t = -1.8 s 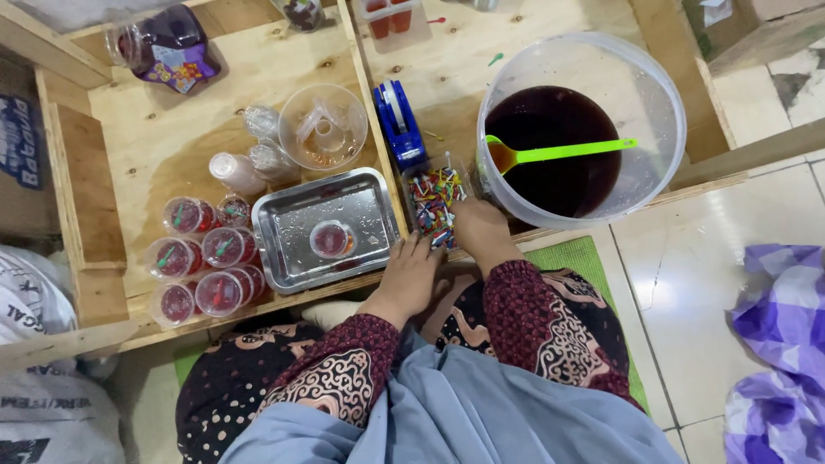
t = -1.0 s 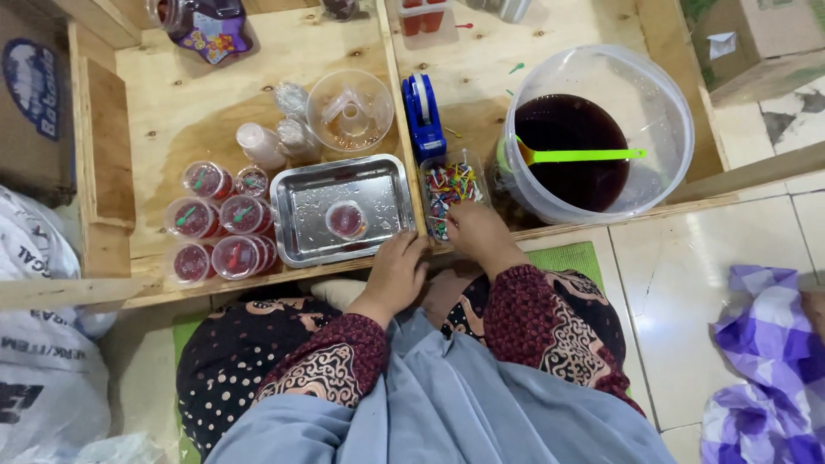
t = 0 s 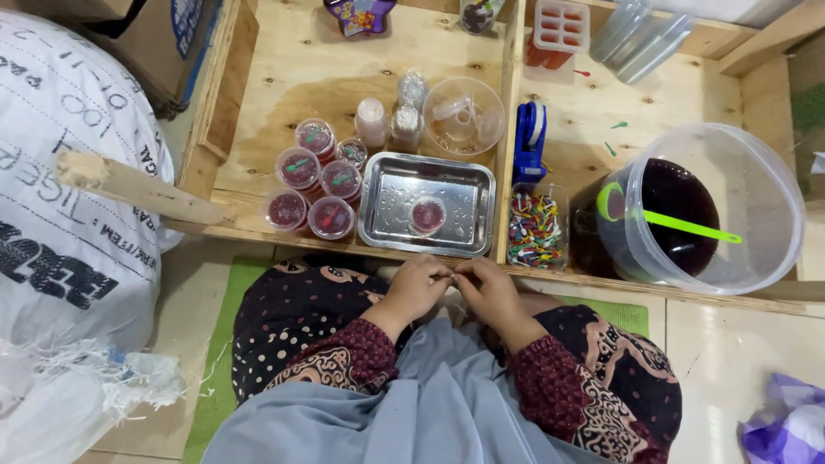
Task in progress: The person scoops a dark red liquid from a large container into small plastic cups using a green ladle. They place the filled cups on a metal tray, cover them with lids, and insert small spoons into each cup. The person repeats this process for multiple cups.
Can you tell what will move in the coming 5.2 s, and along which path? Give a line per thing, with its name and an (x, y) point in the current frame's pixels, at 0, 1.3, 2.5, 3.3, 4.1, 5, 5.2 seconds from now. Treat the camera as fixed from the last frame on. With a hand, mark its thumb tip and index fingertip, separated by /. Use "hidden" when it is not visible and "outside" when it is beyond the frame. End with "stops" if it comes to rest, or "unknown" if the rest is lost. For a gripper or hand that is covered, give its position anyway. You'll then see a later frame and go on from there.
tiny white plastic spoon: (451, 273) (439, 218) (433, 213) stops
left hand: (451, 279)/(451, 276) (424, 207)/(425, 205) (424, 213)/(428, 204) (426, 210)/(428, 201) (522, 206)/(525, 180) (482, 231)/(486, 204) (445, 241)/(447, 211)
right hand: (456, 278)/(455, 272) (443, 223)/(442, 218) (443, 214)/(442, 208) (443, 206)/(441, 202) (538, 165)/(542, 161) (536, 176)/(535, 177) (533, 180)/(532, 182)

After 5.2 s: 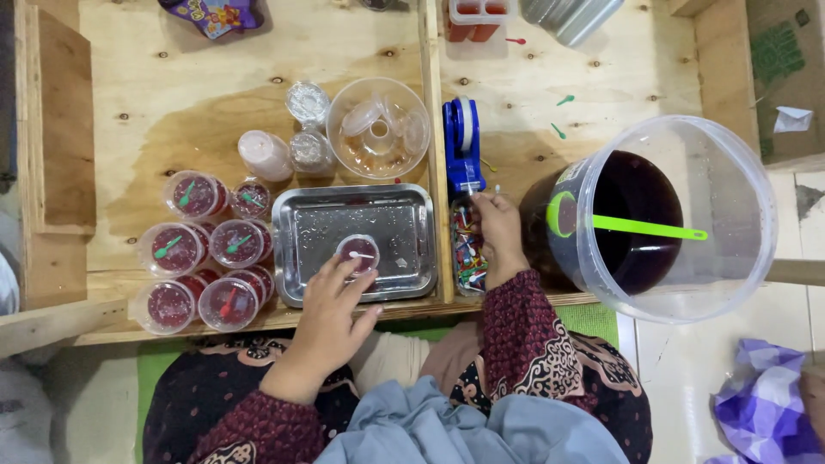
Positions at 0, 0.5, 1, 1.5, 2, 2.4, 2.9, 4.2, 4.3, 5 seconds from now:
small lidded cup of red liquid: (357, 256) (357, 256) (358, 257) (362, 257) (370, 255) stops
tiny white plastic spoon: (360, 255) (360, 255) (360, 256) (365, 257) (375, 253) (378, 252) hidden (376, 255) stops
left hand: (379, 310)/(375, 274) (367, 294)/(363, 264) (350, 271)/(349, 246) (349, 283)/(356, 243) (367, 276)/(362, 247) (363, 264)/(362, 256) (364, 269)/(366, 259) (353, 254)/(355, 248) (354, 259)/(357, 255) (360, 264)/(359, 255)
right hand: (476, 196)/(476, 197) (475, 195)/(474, 198) (484, 200)/(483, 201) (452, 220)/(452, 218) (394, 255)/(390, 248) (391, 256)/(386, 251) (377, 268)/(367, 265) (384, 254)/(393, 249) stops

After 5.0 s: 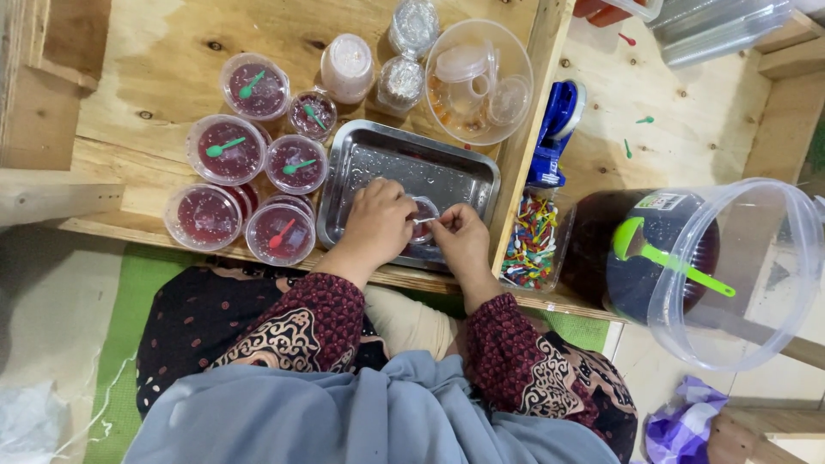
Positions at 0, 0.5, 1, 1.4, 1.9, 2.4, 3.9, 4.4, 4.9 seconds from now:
left hand: (411, 225)/(412, 216) (414, 223)/(413, 219) (413, 223)/(416, 212) (413, 223)/(423, 212) (418, 219)/(420, 220) (417, 220)/(419, 220) (410, 230)/(424, 216) (412, 234)/(425, 215) (415, 236)/(423, 197)
right hand: (433, 222)/(444, 221) (434, 222)/(447, 219) (432, 220)/(444, 217) (434, 219)/(444, 217) (433, 223)/(441, 220) (431, 226)/(447, 218) (429, 221)/(439, 214) (434, 216)/(439, 211) (442, 204)/(440, 200)

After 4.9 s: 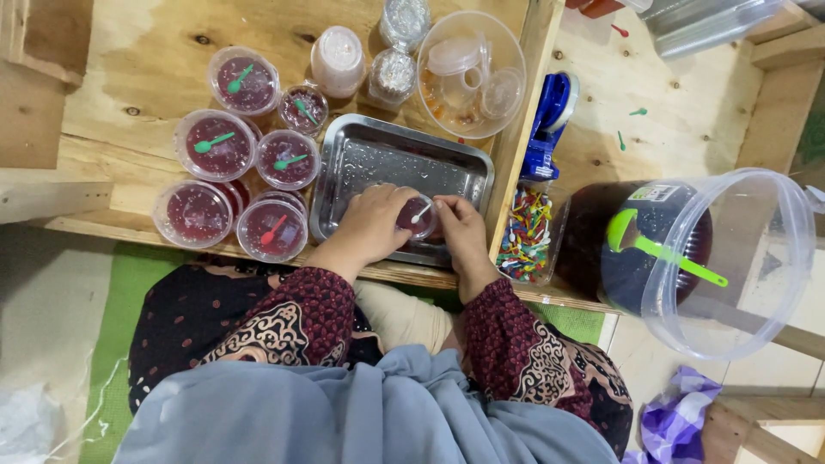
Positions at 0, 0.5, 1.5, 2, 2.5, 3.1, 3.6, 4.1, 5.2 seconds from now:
small lidded cup of red liquid: (416, 217) (416, 220) (419, 220) (419, 215) (418, 217) (426, 218) (386, 169) (295, 76) (227, 65)
tiny white plastic spoon: (420, 214) (417, 220) (422, 218) (423, 214) (423, 215) (430, 216) (394, 168) (303, 72) (234, 60)
left hand: (409, 234)/(416, 194) (408, 240)/(414, 194) (407, 244)/(416, 195) (407, 243)/(414, 190) (405, 241)/(411, 198) (415, 237)/(412, 194) (331, 209)/(338, 152) (88, 91)/(91, 47) (99, 73)/(113, 36)
right hand: (435, 201)/(433, 197) (420, 209)/(429, 206) (426, 241)/(429, 199) (425, 240)/(438, 198) (427, 239)/(436, 210) (438, 218)/(441, 211) (408, 173)/(419, 166) (297, 77)/(304, 73) (280, 70)/(283, 70)

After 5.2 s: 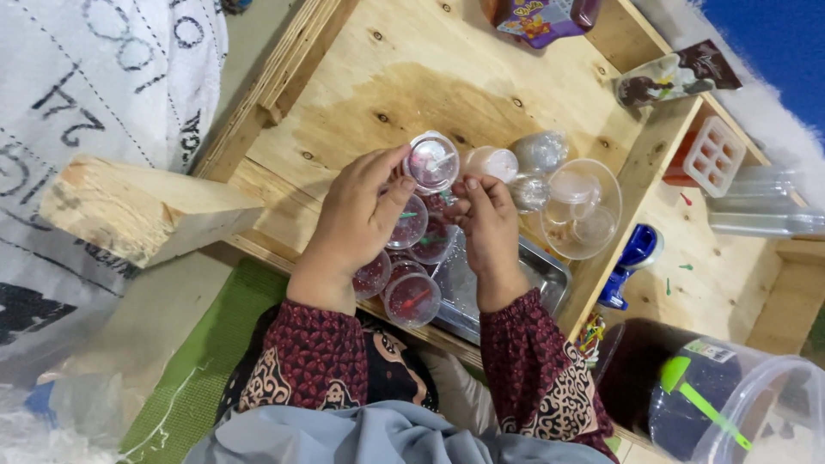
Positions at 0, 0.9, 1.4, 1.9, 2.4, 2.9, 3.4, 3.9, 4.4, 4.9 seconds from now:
small clear plastic cup: hidden (491, 169) (491, 169) (491, 169) (478, 168) (500, 172) (540, 297) (545, 376) (620, 428) (702, 460)
left hand: (410, 180)/(409, 147) (567, 456)/(568, 418) (558, 384)/(564, 363) (501, 263)/(496, 232) (491, 253)/(481, 222) (497, 251)/(484, 219) (539, 312)/(533, 284) (548, 422)/(535, 359) (619, 459)/(618, 400) outside/(724, 453)
right hand: (473, 181)/(470, 178) (540, 389)/(543, 376) (526, 362)/(528, 351) (522, 257)/(528, 246) (484, 186)/(493, 148) (508, 195)/(534, 159) (535, 319)/(579, 293) (538, 406)/(576, 376) outside/(678, 448) outside

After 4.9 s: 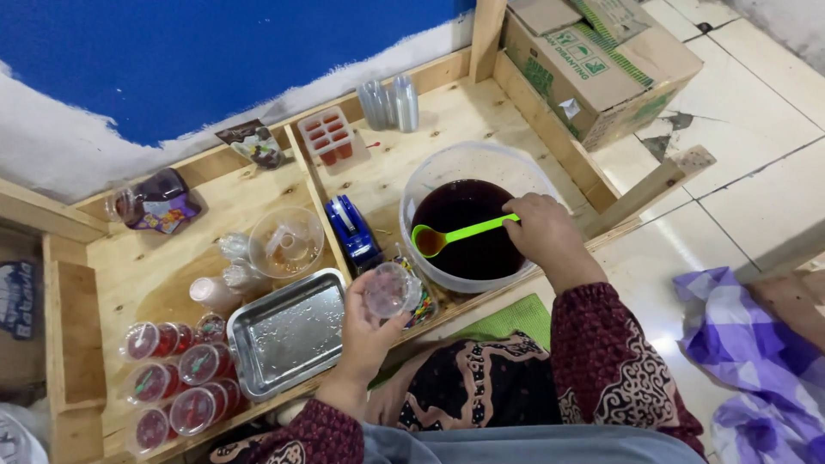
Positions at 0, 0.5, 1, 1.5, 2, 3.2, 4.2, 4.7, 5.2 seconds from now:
small clear plastic cup: (391, 291) (459, 200) (443, 193) (444, 195) (445, 196) (446, 211) stops
green plastic ladle: (464, 232) (481, 234) (474, 231) (476, 240) (471, 222) (530, 198) (512, 200) stops
left hand: (410, 317)/(380, 277) (476, 223)/(445, 174) (460, 212)/(424, 170) (460, 213)/(424, 172) (459, 214)/(424, 169) (464, 230)/(429, 193) stops
right hand: (507, 221)/(506, 208) (516, 228)/(517, 228) (515, 224)/(508, 223) (508, 234)/(511, 229) (476, 220)/(476, 212) (579, 206)/(575, 202) (565, 232)/(564, 225) (556, 229)/(556, 223) (524, 198)/(524, 192)

